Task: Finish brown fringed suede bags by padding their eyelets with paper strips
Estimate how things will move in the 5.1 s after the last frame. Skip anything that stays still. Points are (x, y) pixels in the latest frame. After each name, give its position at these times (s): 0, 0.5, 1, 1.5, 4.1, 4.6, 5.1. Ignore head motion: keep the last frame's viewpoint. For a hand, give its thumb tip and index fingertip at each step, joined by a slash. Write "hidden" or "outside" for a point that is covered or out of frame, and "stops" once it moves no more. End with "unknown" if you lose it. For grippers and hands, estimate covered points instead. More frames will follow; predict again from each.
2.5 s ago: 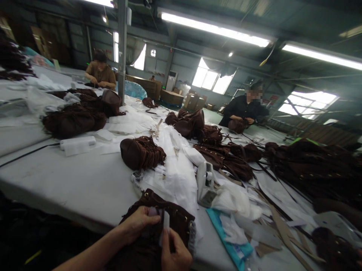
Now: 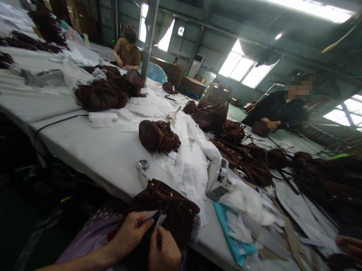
left hand: (156, 220)/(159, 223) (155, 213)/(159, 219) (152, 213)/(156, 222) (148, 208)/(152, 209) unknown
right hand: (160, 228)/(156, 227) (152, 223)/(150, 221) (161, 220)/(164, 216) (154, 208)/(154, 217) (237, 178)/(234, 180) unknown

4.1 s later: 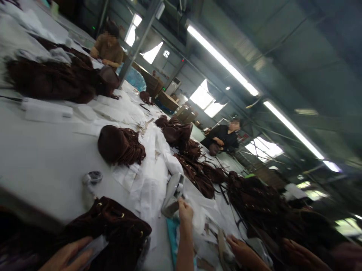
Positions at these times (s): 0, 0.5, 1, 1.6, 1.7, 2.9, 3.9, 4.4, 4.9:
brown fringed suede bag: hidden hidden (102, 243) (101, 243) (102, 242) (100, 240) (95, 245) (104, 239) (107, 236)
white paper strip: hidden hidden (87, 251) (94, 240) (91, 242) (86, 245) (85, 241) (86, 243) (89, 240)

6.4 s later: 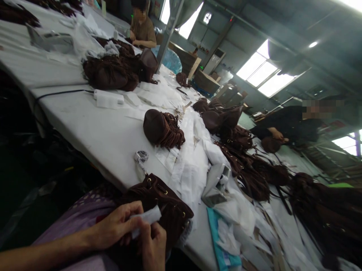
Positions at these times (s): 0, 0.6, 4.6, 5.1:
brown fringed suede bag: (154, 218) (152, 224) (107, 50) (107, 50)
brown fringed suede bag: (163, 129) (163, 129) hidden (159, 183)
left hand: (146, 216)/(141, 222) (143, 203)/(139, 218) unknown
right hand: (144, 218)/(139, 235) (170, 219)/(163, 219) (161, 185)/(163, 176) (157, 181)/(170, 162)

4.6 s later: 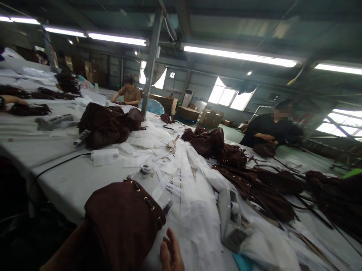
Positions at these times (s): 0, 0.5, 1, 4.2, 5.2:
brown fringed suede bag: hidden (161, 239) (159, 250) (160, 262) outside
white paper strip: hidden hidden hidden (153, 217) (175, 269)
right hand: (166, 241)/(168, 227) (158, 236)/(169, 208) (187, 250)/(201, 237) (170, 240)/(169, 237) (175, 253)/(170, 260)

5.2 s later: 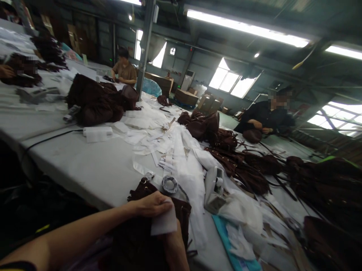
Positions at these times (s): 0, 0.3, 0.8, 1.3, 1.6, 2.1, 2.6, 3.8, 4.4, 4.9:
white paper strip: (164, 220) (170, 202) (172, 199) (171, 200) (172, 202) (172, 204) (162, 186) (160, 211) (165, 212) (161, 211)
left hand: (175, 205)/(167, 213) (176, 189)/(168, 200) (174, 189)/(167, 197) (172, 189)/(164, 197) (173, 191)/(164, 198) (173, 193)/(164, 198) (163, 179)/(163, 184) (164, 212)/(166, 214) (165, 208)/(168, 213) (162, 211)/(167, 217)
right hand: (165, 210)/(161, 216) (162, 206)/(160, 209) (161, 201)/(161, 204) (160, 202)/(161, 204) (158, 204)/(160, 205) (160, 206)/(161, 205) (160, 207)/(160, 206) (160, 215)/(163, 206) (166, 215)/(166, 220) (165, 213)/(163, 214)

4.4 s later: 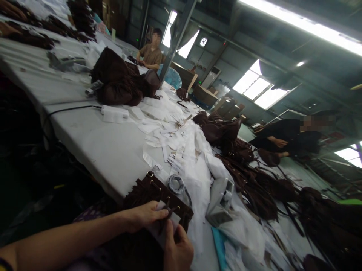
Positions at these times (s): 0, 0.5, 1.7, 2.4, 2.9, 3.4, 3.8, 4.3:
white paper strip: (169, 215) (165, 213) (155, 222) (156, 214) (158, 212) (159, 210) (158, 207) (159, 215)
left hand: (171, 214)/(171, 218) (167, 214)/(170, 221) (160, 218)/(161, 217) (166, 204)/(160, 209) (166, 206)/(162, 207) (164, 216)/(166, 210) (162, 213)/(163, 208) (163, 218)/(170, 211)
right hand: (170, 219)/(167, 223) (168, 216)/(166, 215) (164, 214)/(163, 225) (166, 209)/(163, 215) (167, 209)/(164, 213) (168, 205)/(163, 214) (168, 205)/(163, 214) (169, 205)/(165, 218)

